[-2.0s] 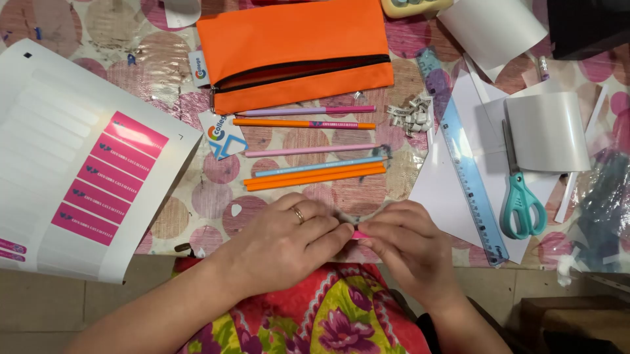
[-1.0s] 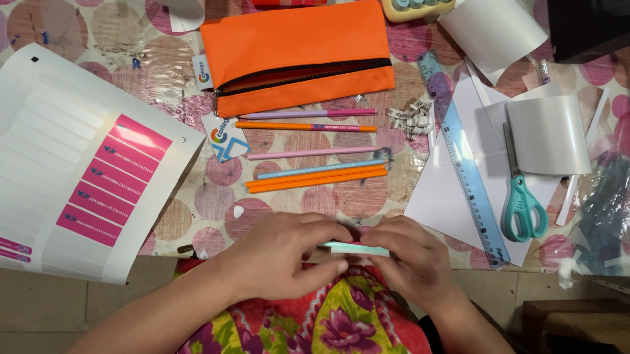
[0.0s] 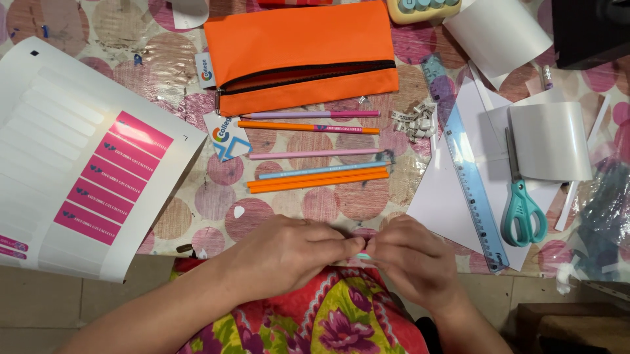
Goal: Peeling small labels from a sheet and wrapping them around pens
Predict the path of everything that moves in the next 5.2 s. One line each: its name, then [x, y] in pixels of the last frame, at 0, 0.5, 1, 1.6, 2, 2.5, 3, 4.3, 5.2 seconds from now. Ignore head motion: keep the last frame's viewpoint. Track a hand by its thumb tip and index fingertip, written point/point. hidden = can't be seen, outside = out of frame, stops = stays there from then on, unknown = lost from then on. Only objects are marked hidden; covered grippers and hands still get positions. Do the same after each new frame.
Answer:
mint green pencil: [361, 257] [364, 264] [360, 260] [358, 261] [351, 260] [349, 261] [349, 260] [329, 236] [317, 231]
pink name label: [364, 247] [368, 252] [372, 256] [378, 259] [370, 256] [366, 257] [362, 257] [366, 241] [368, 236]
left hand: [338, 257]/[359, 243] [340, 263]/[363, 256] [338, 259]/[357, 248] [340, 259]/[355, 251] [330, 252]/[336, 252] [327, 257]/[322, 255] [324, 262]/[324, 255] [355, 242]/[343, 245] [355, 233]/[343, 240]
right hand: [373, 251]/[373, 250] [369, 265]/[371, 260] [376, 267]/[393, 260] [357, 257]/[406, 277] [375, 266]/[397, 260] [371, 262]/[356, 257] [375, 262]/[375, 253] [376, 247]/[378, 243] [392, 232]/[380, 222]

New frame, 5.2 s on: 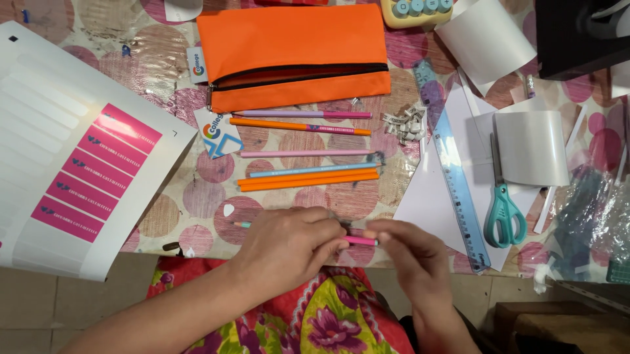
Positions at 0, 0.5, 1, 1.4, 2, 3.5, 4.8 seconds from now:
mint green pencil: [307, 234] [302, 233] [296, 238] [302, 246] [305, 250] [291, 268] [355, 123]
pink name label: [357, 240] [355, 239] [349, 248] [350, 257] [350, 256] [333, 274] [407, 135]
left hand: [345, 237]/[332, 244] [344, 238]/[330, 249] [349, 253]/[333, 246] [339, 258]/[341, 257] [341, 257]/[335, 265] [314, 276]/[310, 283] [234, 209]/[235, 199]
right hand: [381, 236]/[370, 226] [386, 235]/[386, 227] [354, 252]/[349, 242] [359, 263]/[352, 251] [358, 260]/[350, 254] [356, 285]/[350, 267] [422, 139]/[422, 138]

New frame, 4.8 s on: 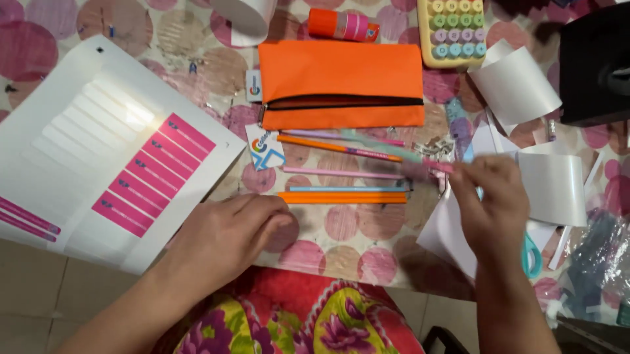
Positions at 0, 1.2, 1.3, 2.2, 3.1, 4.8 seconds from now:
mint green pencil: [392, 151] [354, 144] [357, 145] [343, 147] stops
pink name label: [439, 167] [374, 145] [371, 146] [382, 150] stops
white sheet of pink labels: [106, 157] [106, 157] [106, 157] [106, 157] [126, 184] [127, 186]
pink name label: [123, 214] [123, 214] [123, 214] [123, 214] [128, 225] [93, 239]
left hand: [282, 222]/[282, 213] [345, 149]/[346, 154] [341, 150]/[343, 152] [108, 194]/[103, 169] [133, 287]/[136, 266] [214, 231]/[223, 207]
right hand: [454, 173]/[454, 172] [379, 138]/[377, 130] [372, 137]/[370, 130] [392, 226]/[391, 219] [176, 264]/[160, 243] [115, 263]/[108, 254]

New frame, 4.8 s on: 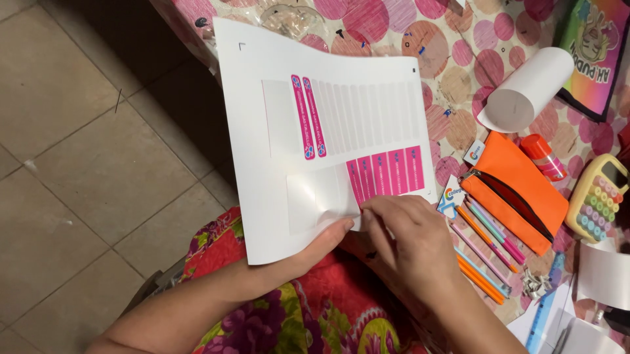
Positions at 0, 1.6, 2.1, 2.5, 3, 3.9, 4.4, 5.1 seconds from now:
white sheet of pink labels: [330, 143] [335, 142] [331, 139] [343, 128] [369, 90] [464, 129] stops
pink name label: [355, 183] [352, 184] [352, 181] [392, 178] [524, 226] outside outside outside
orange pencil: [472, 275] [472, 275] [472, 275] [472, 275] [472, 275] [472, 275] [472, 275] [506, 281]
left hand: [352, 220]/[358, 204] [348, 233]/[354, 190] [343, 218]/[345, 187] [339, 206]/[343, 220] [354, 168]/[359, 179] [469, 263]/[478, 265] [468, 275]/[482, 276] [515, 287]/[508, 282]
right hand: [368, 214]/[368, 205] [363, 221]/[361, 212] [361, 214]/[355, 206] [394, 170]/[393, 161] [548, 250]/[542, 241] outside outside outside

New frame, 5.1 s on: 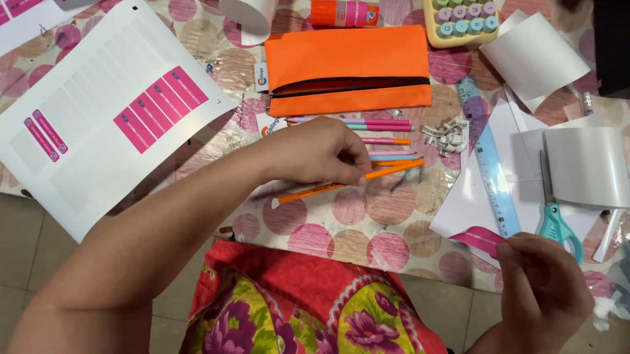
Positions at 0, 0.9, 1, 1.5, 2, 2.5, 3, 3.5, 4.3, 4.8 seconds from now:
pink name label: [477, 239] [477, 180] [461, 185] [394, 185] [394, 249] [396, 232] [394, 231] [392, 226] [391, 221] [391, 220]
orange pencil: [349, 181] [379, 193] [371, 208] [352, 223] [348, 215] [354, 213] [356, 210] [353, 211] stops
left hand: [361, 180]/[363, 177] [374, 191]/[367, 188] [366, 207]/[355, 205] [334, 229]/[346, 226] [380, 255]/[388, 224] [373, 227]/[387, 219] [379, 231]/[386, 224] [377, 227]/[386, 216] stops
right hand: [501, 248]/[520, 242] [428, 249]/[493, 197] [423, 244]/[474, 197] [405, 244]/[422, 204] [415, 258]/[414, 247] [417, 243]/[441, 242] [412, 245]/[414, 242] [412, 242]/[432, 233] [412, 235]/[443, 242] [411, 235]/[441, 243]

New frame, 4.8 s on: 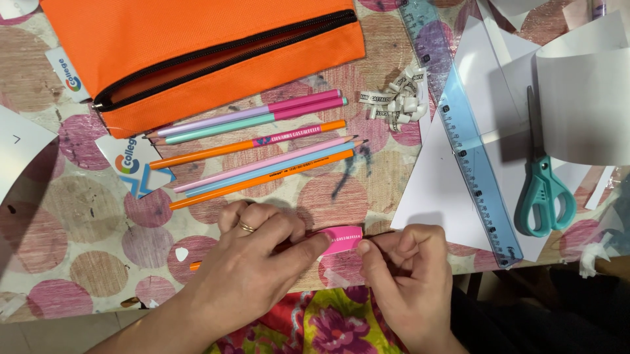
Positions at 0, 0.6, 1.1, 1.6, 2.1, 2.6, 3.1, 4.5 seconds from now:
pink name label: [336, 239] [335, 238] [334, 240] [324, 244] [321, 240] stops
left hand: [317, 251]/[326, 240] [311, 254]/[329, 243] [304, 252]/[327, 244] [285, 256]/[283, 231] [259, 258]/[265, 250] [258, 259]/[265, 254] [256, 260]/[265, 253] [254, 256]/[268, 250]
right hand: [365, 248]/[404, 256] [361, 245]/[390, 249] [372, 238]/[385, 243] [346, 261]/[339, 243] [311, 268]/[316, 256] [310, 263]/[299, 252] [311, 265]/[297, 252] [304, 261]/[305, 246]

